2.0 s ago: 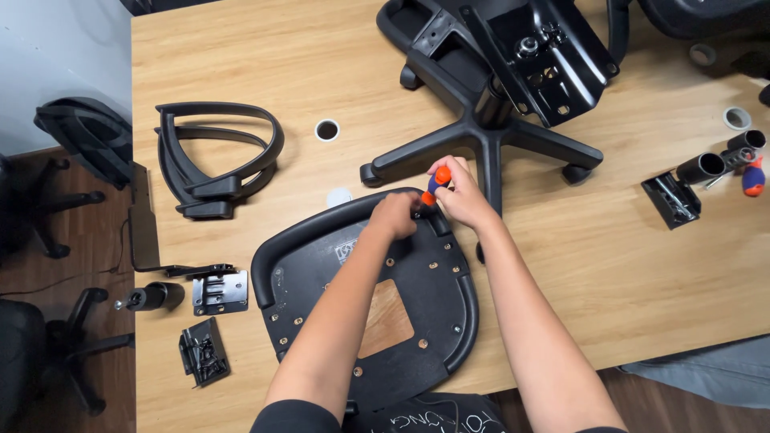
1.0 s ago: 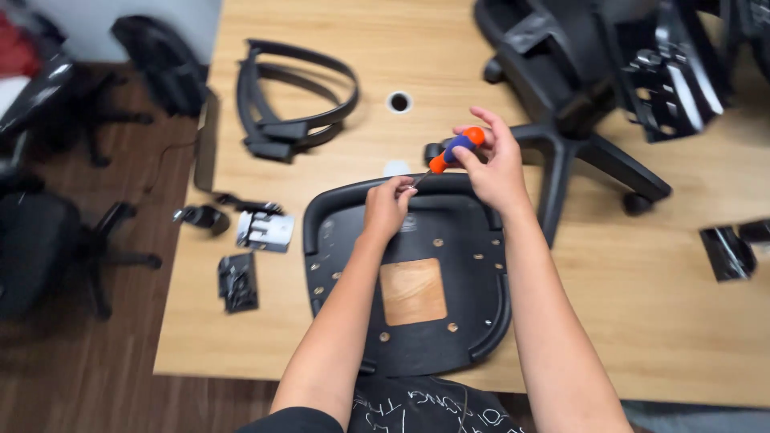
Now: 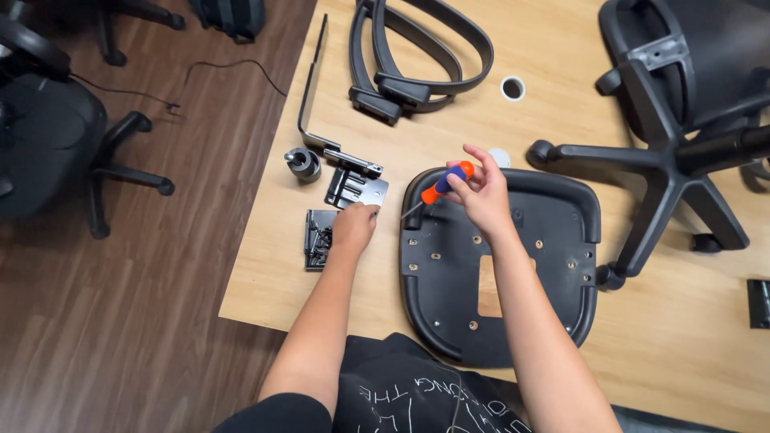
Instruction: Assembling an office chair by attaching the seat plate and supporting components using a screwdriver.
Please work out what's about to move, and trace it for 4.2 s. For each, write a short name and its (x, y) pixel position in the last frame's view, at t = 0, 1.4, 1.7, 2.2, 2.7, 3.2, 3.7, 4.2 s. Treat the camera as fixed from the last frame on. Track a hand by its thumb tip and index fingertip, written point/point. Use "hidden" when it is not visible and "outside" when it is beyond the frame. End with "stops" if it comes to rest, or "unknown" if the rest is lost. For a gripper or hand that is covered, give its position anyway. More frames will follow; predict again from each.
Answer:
orange and blue screwdriver: (444, 184) (412, 184) (451, 210) (465, 298) (453, 327) stops
left hand: (374, 218)/(377, 208) (330, 234)/(319, 225) (342, 225)/(337, 221) (456, 322)/(450, 280) (441, 340)/(448, 308) (438, 333)/(446, 303) (445, 336)/(447, 311) (444, 335)/(445, 310)
right hand: (451, 177)/(464, 147) (420, 176)/(433, 147) (455, 213)/(462, 189) (461, 313)/(458, 284) (451, 345)/(446, 317) (447, 344)/(444, 318) (452, 346)/(439, 318) (454, 347)/(439, 319)

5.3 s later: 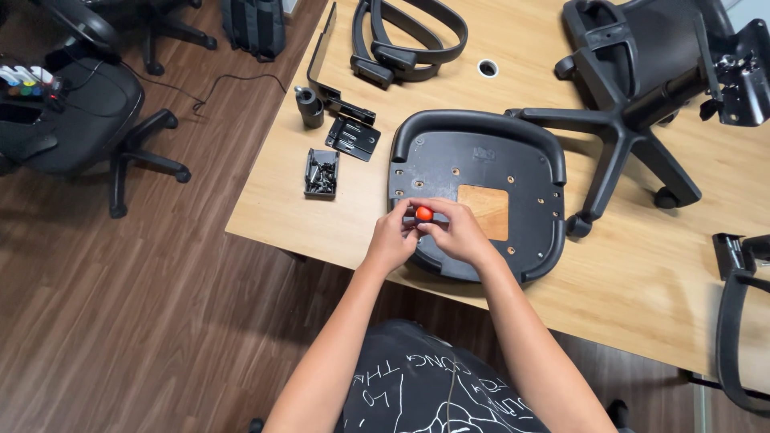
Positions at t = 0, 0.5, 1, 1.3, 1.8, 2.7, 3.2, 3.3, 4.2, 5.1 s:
left hand: (418, 228)/(419, 203) (419, 227)/(419, 205) (418, 227)/(419, 203) (422, 228)/(422, 203) (421, 225)/(415, 206) (424, 208)/(419, 195) (419, 217)/(413, 199) (419, 213)/(417, 200) (426, 218)/(423, 190) (419, 212)/(420, 194)
right hand: (423, 226)/(410, 200) (422, 226)/(410, 200) (420, 226)/(411, 201) (415, 219)/(423, 201) (417, 225)/(408, 204) (414, 216)/(427, 205) (408, 221)/(418, 200) (409, 218)/(419, 204) (427, 219)/(405, 204) (410, 215)/(413, 200)

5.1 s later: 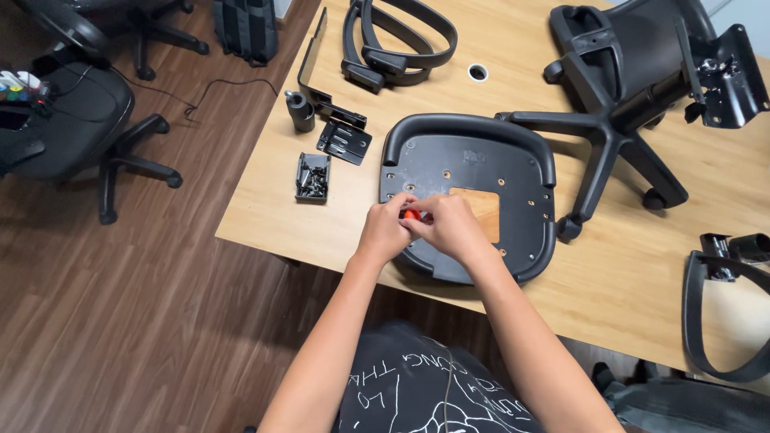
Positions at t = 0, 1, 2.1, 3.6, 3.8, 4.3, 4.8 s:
left hand: (415, 219)/(416, 201) (419, 229)/(410, 210) (410, 230)/(413, 202) (421, 228)/(418, 209) (416, 222)/(407, 207) (419, 227)/(411, 210) (417, 232)/(408, 215)

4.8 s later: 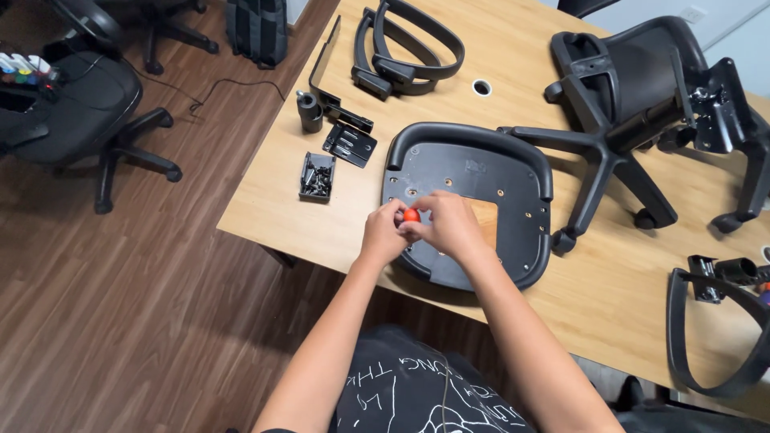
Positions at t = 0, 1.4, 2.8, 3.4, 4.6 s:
orange and blue screwdriver: (409, 216) (420, 224) (432, 183) (541, 231) (573, 256)
left hand: (417, 233)/(409, 217) (411, 257)/(411, 242) (314, 174)/(325, 180) (515, 243)/(522, 223) (528, 271)/(533, 266)
right hand: (405, 230)/(408, 209) (426, 226)/(420, 210) (435, 176)/(448, 161) (538, 227)/(555, 216) (567, 254)/(580, 242)

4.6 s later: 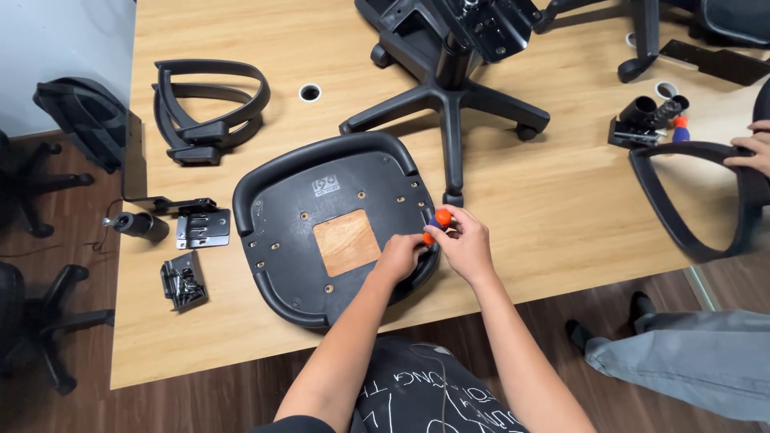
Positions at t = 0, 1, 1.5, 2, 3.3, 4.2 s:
orange and blue screwdriver: (436, 226) (425, 234) (428, 234) (426, 227) (420, 236) (428, 229)
left hand: (425, 248)/(428, 241) (419, 251)/(421, 252) (420, 246)/(417, 247) (420, 246)/(418, 243) (423, 251)/(414, 251) (421, 249)/(419, 250)
right hand: (429, 227)/(437, 208) (413, 237)/(438, 231) (421, 240)/(433, 226) (422, 225)/(438, 218) (425, 233)/(421, 221) (418, 217)/(447, 225)

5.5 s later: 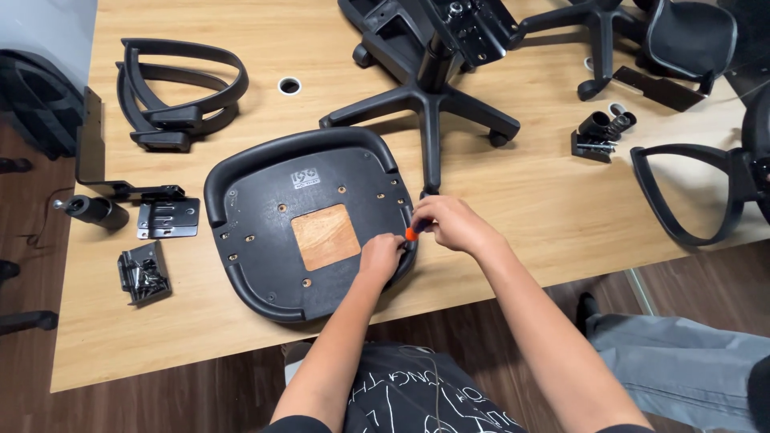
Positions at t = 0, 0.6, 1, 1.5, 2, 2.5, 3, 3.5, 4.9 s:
right hand: (426, 226)/(416, 220) (414, 216)/(418, 212) (415, 214)/(410, 202) (421, 227)/(405, 215) (419, 206)/(433, 209) (417, 210)/(417, 194) (420, 224)/(410, 206) (420, 221)/(412, 201) (414, 215)/(431, 205)

